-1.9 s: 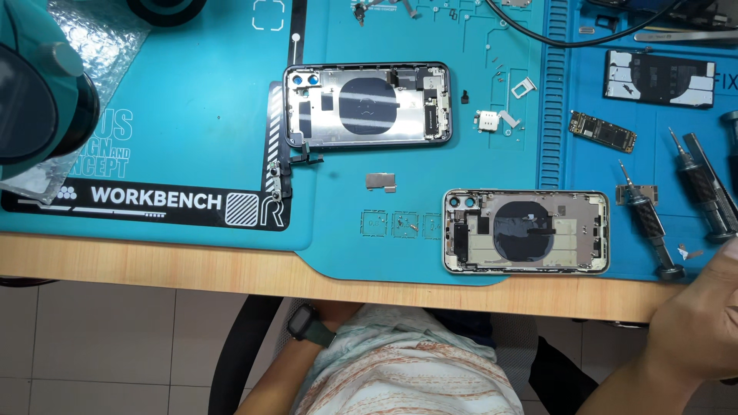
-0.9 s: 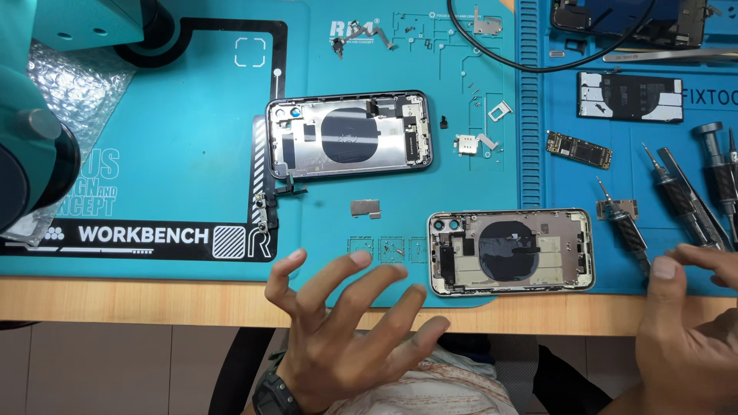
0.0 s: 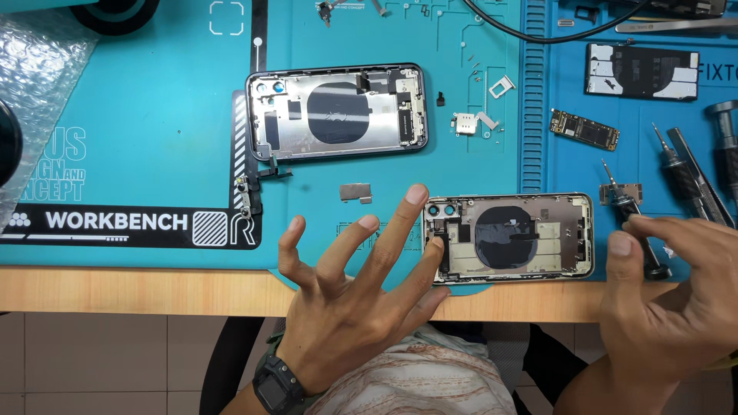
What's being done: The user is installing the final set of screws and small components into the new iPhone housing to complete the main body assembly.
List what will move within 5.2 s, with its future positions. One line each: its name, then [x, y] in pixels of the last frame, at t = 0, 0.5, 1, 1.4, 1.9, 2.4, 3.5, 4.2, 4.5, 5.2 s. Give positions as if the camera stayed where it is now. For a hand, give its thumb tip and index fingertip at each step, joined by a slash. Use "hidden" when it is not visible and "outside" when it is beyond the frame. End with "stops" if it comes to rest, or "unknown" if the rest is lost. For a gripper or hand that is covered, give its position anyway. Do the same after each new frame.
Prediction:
left hand: [458, 285]/[434, 265] [423, 305]/[388, 312] [445, 297]/[418, 271] [449, 291]/[434, 259] [438, 275]/[438, 264] [437, 267]/[440, 267] [394, 324]/[388, 334] [358, 274]/[332, 277] [359, 269]/[333, 266] [420, 297]/[400, 284]
right hand: [624, 231]/[641, 230] [662, 234]/[668, 239] [660, 236]/[673, 244] [522, 311]/[552, 233] [507, 301]/[531, 202] [508, 304]/[548, 212] [694, 263]/[674, 273] [570, 78]/outside outside [618, 268]/[598, 223]

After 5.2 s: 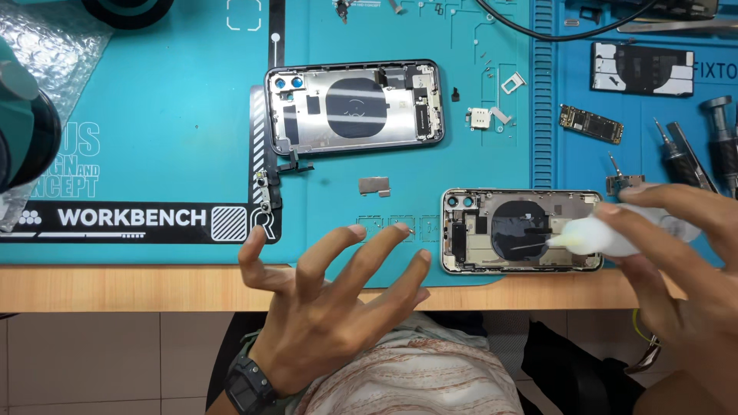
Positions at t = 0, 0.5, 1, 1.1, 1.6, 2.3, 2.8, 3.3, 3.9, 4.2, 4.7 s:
needle-tip squeeze bottle: [628, 229] [585, 213] [581, 216] [580, 223] [606, 206] [606, 221] outside [626, 36] outside hidden hidden
left hand: [440, 285]/[424, 272] [447, 264]/[442, 262] [445, 261]/[441, 263] [446, 262]/[441, 263] [442, 260]/[442, 263] [438, 261]/[443, 262] [429, 264]/[438, 270] [430, 264]/[423, 271] [437, 279]/[416, 262] [436, 273]/[416, 276] [401, 258]/[412, 272]
right hand: [627, 253]/[610, 209] [598, 232]/[548, 204] [584, 239]/[542, 207] [599, 243]/[547, 214] [642, 212]/[575, 193] [629, 228]/[574, 207] [725, 182]/outside outside outside [689, 160]/[736, 78] outside

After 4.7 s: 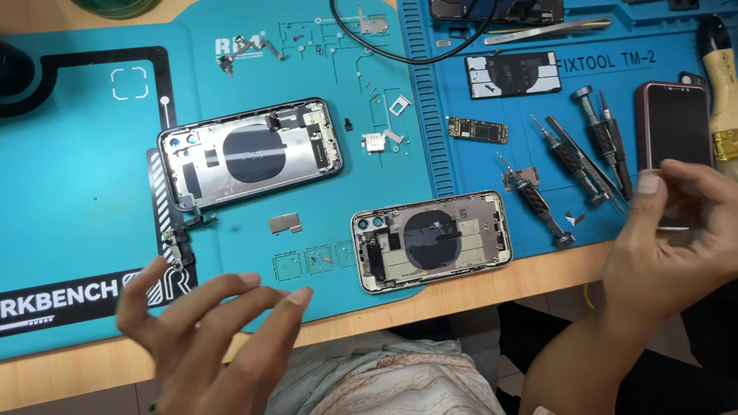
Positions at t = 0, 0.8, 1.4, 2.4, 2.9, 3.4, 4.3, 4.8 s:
metal tweezers: [585, 160] [620, 203] [467, 198] [464, 197] [473, 196] [417, 232] [425, 239] [413, 229]
dark precision screwdriver: [573, 165] [573, 165] [520, 198] [497, 209] stops
left hand: [304, 295]/[304, 309] [382, 325]/[367, 227] [379, 312]/[363, 235] [381, 312]/[358, 242] [381, 316]/[350, 246] [384, 315]/[362, 232] [382, 319]/[365, 233] [380, 320]/[365, 232]
right hand: [655, 181]/[662, 176] [641, 189]/[641, 176] [431, 219]/[448, 203] [426, 222]/[438, 209] [435, 214]/[454, 198] [423, 236]/[406, 221] [410, 241]/[401, 227] [408, 238]/[408, 231]

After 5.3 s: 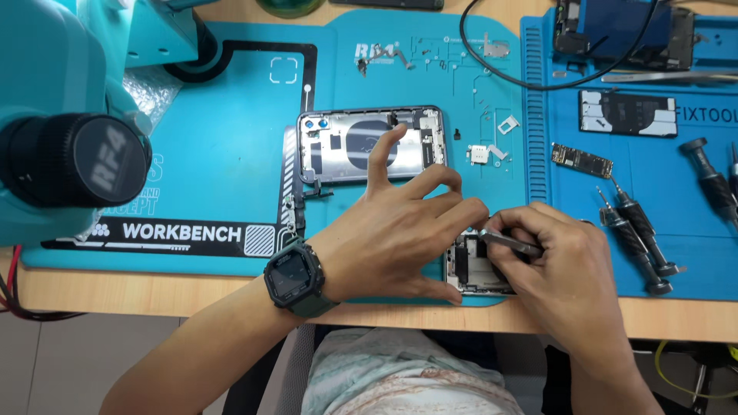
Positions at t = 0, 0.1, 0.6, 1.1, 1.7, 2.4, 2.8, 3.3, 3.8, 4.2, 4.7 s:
metal tweezers: [505, 241] [506, 242] [505, 236] [505, 238] [511, 253] [505, 246] [658, 263] [570, 232] [556, 234] [556, 232] [552, 226]
left hand: [460, 312]/[468, 225] [461, 313]/[468, 225] [464, 311]/[465, 227] [464, 310]/[465, 227] [469, 310]/[466, 227] [467, 310]/[465, 226] [467, 310]/[468, 230] [457, 306]/[479, 217] [457, 290]/[466, 225] [456, 297]/[468, 225] [458, 301]/[470, 222]
right hand: [500, 249]/[494, 244] [500, 249]/[495, 245] [496, 242]/[496, 242] [496, 244]/[496, 243] [488, 236]/[495, 241] [498, 252]/[494, 247] [648, 251]/[580, 250] [515, 250]/[519, 237] [502, 250]/[516, 240] [503, 247]/[515, 240] [504, 244]/[512, 240]

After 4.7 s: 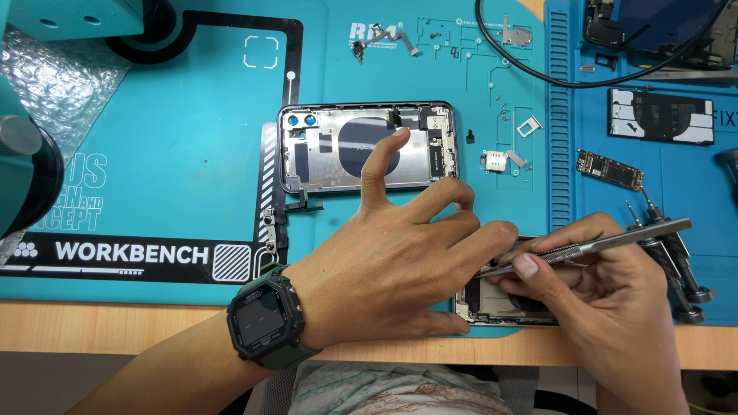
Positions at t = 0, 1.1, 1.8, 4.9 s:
metal tweezers: [583, 248] [607, 308] [595, 304] [684, 214]
left hand: [472, 335]/[495, 248] [474, 312]/[492, 252] [474, 298]/[493, 252] unknown
right hand: [525, 266]/[534, 261] [564, 315]/[599, 302] [543, 315]/[577, 300] outside

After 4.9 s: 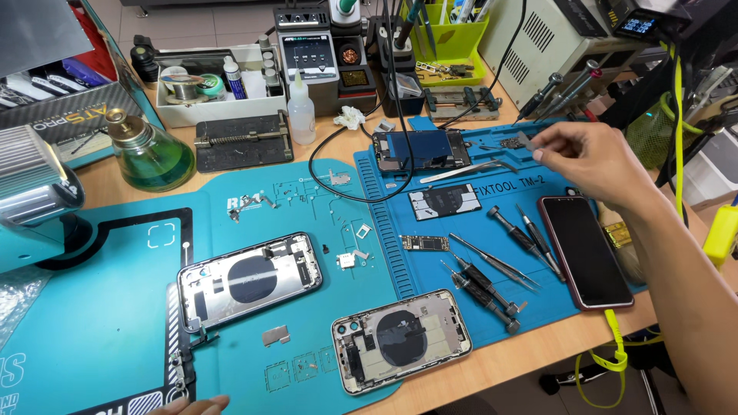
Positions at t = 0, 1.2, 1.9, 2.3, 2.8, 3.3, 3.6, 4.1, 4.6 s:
thin metal pry blade: [525, 141] hidden [377, 370] stops
right hand: [534, 164]/[531, 162] [393, 328]/[388, 339] [385, 356]/[372, 365] [385, 360]/[374, 364] [387, 357]/[382, 367] [382, 359]/[376, 363] stops

